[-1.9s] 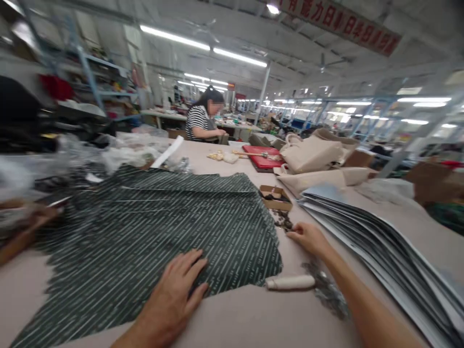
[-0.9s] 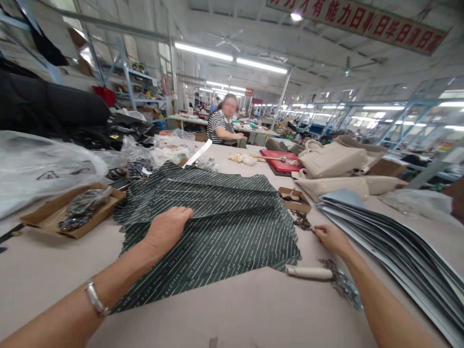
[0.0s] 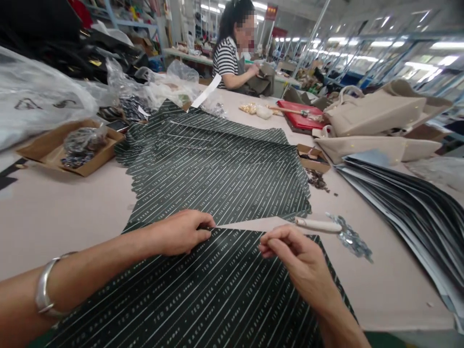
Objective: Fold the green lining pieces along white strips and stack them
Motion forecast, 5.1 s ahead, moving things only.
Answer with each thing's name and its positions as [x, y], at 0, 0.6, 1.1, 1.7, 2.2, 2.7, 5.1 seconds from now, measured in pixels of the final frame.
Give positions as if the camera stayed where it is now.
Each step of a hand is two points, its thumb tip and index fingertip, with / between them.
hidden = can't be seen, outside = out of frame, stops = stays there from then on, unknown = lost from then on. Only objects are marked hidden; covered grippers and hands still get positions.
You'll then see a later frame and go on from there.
green striped lining piece with white strip: [218, 290] [218, 291] [218, 291] [233, 298] [237, 296] [235, 301] [243, 257]
left hand: [210, 234]/[211, 236] [235, 251]/[235, 254] [234, 251]/[237, 255] [243, 253]/[239, 255] [241, 259]/[244, 259] [243, 262]/[239, 271] [217, 247]/[241, 241]
right hand: [270, 237]/[267, 242] [246, 249]/[245, 252] [246, 250]/[241, 254] [253, 256]/[248, 257] [254, 262]/[248, 260] [256, 268]/[249, 271] [350, 235]/[347, 250]

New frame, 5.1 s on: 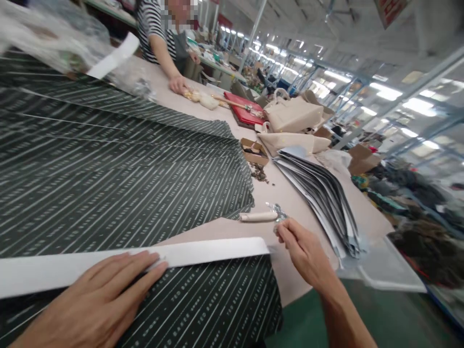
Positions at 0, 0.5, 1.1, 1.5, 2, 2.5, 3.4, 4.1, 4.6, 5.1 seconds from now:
green striped lining piece with white strip: [163, 300] [137, 329] [134, 336] [135, 335] [137, 334] [138, 336] [138, 339] [142, 327] [138, 334] [133, 332]
white-handled hand tool: [259, 217] [259, 217] [259, 217] [259, 217] [259, 217] [259, 217] [259, 217] [281, 206] [206, 245] [195, 247]
small silver washer: [277, 228] [157, 260] [153, 258] [155, 260] [156, 261] [155, 261] [153, 263] hidden hidden hidden
left hand: [132, 288]/[170, 268] [141, 297]/[165, 271] [142, 299]/[164, 271] [142, 296]/[165, 264] [141, 297]/[165, 268] [143, 296]/[164, 269] [142, 296]/[163, 268] [147, 290]/[165, 270] [147, 294]/[166, 269] [143, 294]/[164, 268]
right hand: [282, 227]/[281, 240] [174, 254]/[174, 266] [168, 251]/[173, 265] [165, 252]/[164, 259] [167, 254]/[169, 264] [167, 250]/[168, 262] [165, 251]/[160, 250] [280, 200]/[280, 195] [226, 204]/[230, 234] [210, 196]/[212, 232]

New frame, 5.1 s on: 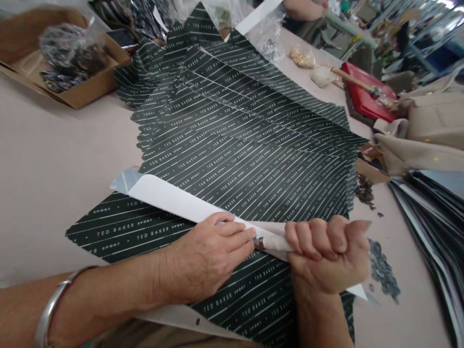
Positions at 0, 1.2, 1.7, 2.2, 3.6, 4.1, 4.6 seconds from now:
green striped lining piece with white strip: [236, 285] [230, 283] [232, 281] [233, 280] hidden outside outside
white-handled hand tool: [294, 247] [293, 273] [238, 220] [321, 242] [353, 239] stops
right hand: [363, 217]/[337, 253] [274, 246]/[282, 284] [201, 197]/[237, 234] [327, 225]/[328, 277] unknown

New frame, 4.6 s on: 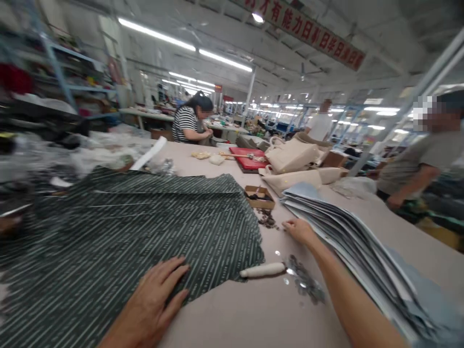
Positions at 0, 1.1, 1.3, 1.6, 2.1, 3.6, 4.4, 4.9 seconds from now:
green striped lining piece with white strip: [145, 246] outside outside outside outside outside outside outside
small dark metal snap: hidden hidden [261, 322] outside outside hidden hidden hidden
right hand: [281, 223]/[284, 221] [294, 281]/[289, 278] [257, 329]/[258, 329] outside outside outside outside/[181, 341] [295, 310]/[288, 304]

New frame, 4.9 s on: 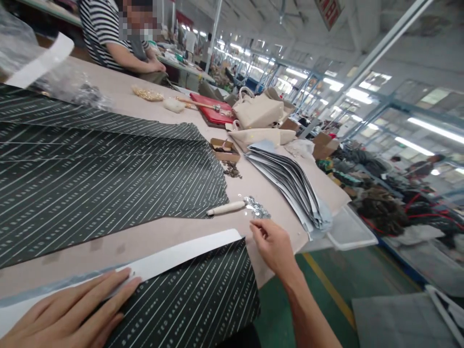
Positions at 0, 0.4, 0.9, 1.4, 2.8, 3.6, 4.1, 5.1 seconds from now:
green striped lining piece with white strip: [106, 345] [105, 347] outside outside outside outside outside hidden
white-handled hand tool: [227, 208] [227, 208] [227, 208] [227, 208] [223, 210] [168, 251] [135, 260] outside
small silver washer: hidden hidden [148, 267] [126, 282] [126, 279] [126, 280] [124, 280] hidden
right hand: [252, 229]/[247, 227] [260, 228]/[255, 228] [159, 263]/[155, 274] [135, 273]/[140, 284] [217, 213]/[217, 208] [185, 202]/[195, 234] [142, 224]/[156, 258] outside

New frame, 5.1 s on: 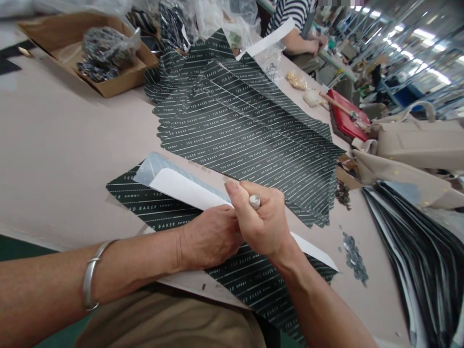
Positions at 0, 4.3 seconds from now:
green striped lining piece: [250, 140] [263, 153]
white-handled hand tool: [252, 206] [351, 237]
right hand: [228, 185]/[254, 216] [351, 268]/[334, 259]

